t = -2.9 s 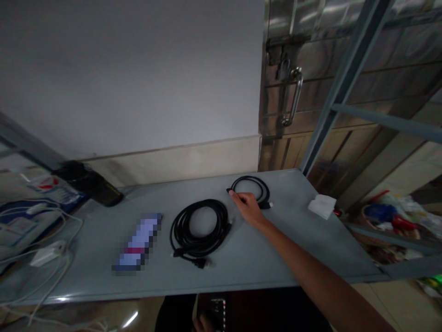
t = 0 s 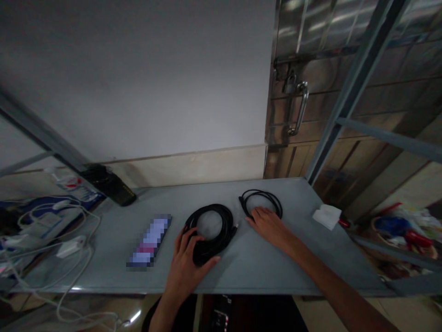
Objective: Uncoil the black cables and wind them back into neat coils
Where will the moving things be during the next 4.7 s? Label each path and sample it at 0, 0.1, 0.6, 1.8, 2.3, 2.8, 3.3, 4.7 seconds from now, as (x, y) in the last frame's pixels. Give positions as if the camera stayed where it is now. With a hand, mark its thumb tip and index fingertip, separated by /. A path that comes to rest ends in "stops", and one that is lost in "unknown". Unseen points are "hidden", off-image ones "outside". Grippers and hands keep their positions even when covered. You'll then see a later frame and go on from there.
short black cable: (261, 204) (260, 205) (248, 229) hidden (251, 224) (215, 212) (230, 208) (226, 204)
thick black cable coil: (209, 232) (209, 232) (206, 223) stops
left hand: (214, 254)/(205, 240) (214, 251)/(204, 239) (232, 241)/(229, 225) unknown
right hand: (248, 219)/(252, 218) (248, 222)/(252, 221) (250, 253)/(244, 244) unknown

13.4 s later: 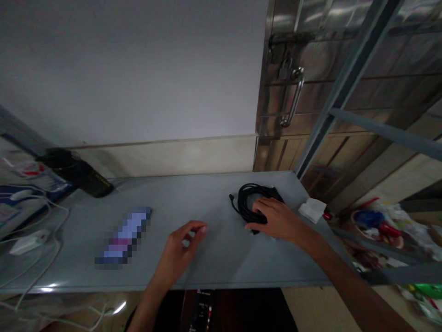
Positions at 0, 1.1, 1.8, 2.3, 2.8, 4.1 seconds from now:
short black cable: (250, 201) (238, 163) (225, 178) (216, 193) (211, 192) (200, 178)
left hand: (206, 229)/(207, 229) (232, 196)/(233, 196) (212, 189)/(210, 188) (204, 187)/(198, 185) (190, 180)/(190, 184) (176, 178)/(180, 178)
right hand: (248, 226)/(256, 216) (227, 115)/(244, 125) (215, 124)/(229, 132) (204, 170)/(208, 165) (200, 219)/(193, 196) (212, 146)/(217, 149)

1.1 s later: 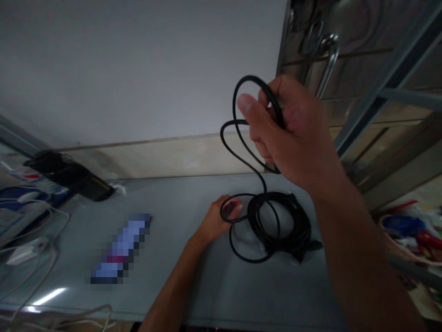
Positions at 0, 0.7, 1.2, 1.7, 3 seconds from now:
short black cable: (250, 171) (233, 189) (220, 205) (215, 199) (201, 186)
left hand: (241, 205)/(242, 204) (217, 195)/(215, 193) (207, 192)/(201, 190) (191, 185)/(191, 188) (175, 183)/(180, 181)
right hand: (234, 97)/(263, 114) (215, 115)/(238, 127) (205, 178)/(210, 172) (203, 232)/(196, 203) (215, 146)/(221, 150)

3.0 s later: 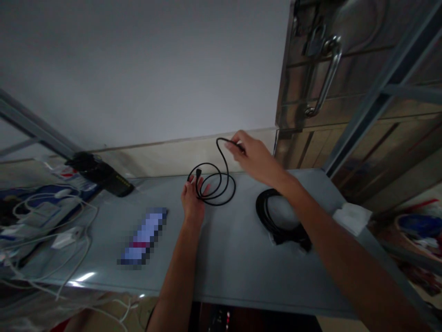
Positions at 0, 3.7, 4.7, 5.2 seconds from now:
short black cable: (214, 180) (217, 184) (215, 194) (219, 194)
right hand: (227, 144)/(232, 147) (218, 205)/(211, 199) (220, 208)/(218, 209) (252, 207)/(255, 193)

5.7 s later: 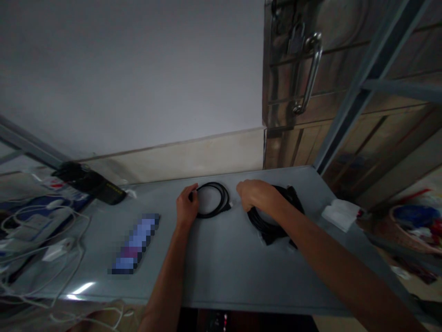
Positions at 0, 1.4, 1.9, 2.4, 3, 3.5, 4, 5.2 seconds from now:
thick black cable coil: (275, 217) (268, 210) stops
short black cable: hidden (249, 186) (256, 189) (246, 194) (244, 197) (237, 161) (212, 161) (212, 168)
left hand: (198, 192)/(199, 185) (273, 237)/(269, 213) (261, 209)/(264, 207) (232, 190)/(235, 190) (228, 188)/(228, 189) (229, 187)/(226, 178) (209, 187)/(219, 186) (200, 180)/(205, 180)
right hand: (240, 203)/(239, 198) (249, 174)/(243, 176) (239, 169)/(243, 169) (232, 187)/(240, 191) (246, 222)/(254, 209) (232, 145)/(243, 161) (207, 155)/(213, 157) (211, 159)/(215, 164)

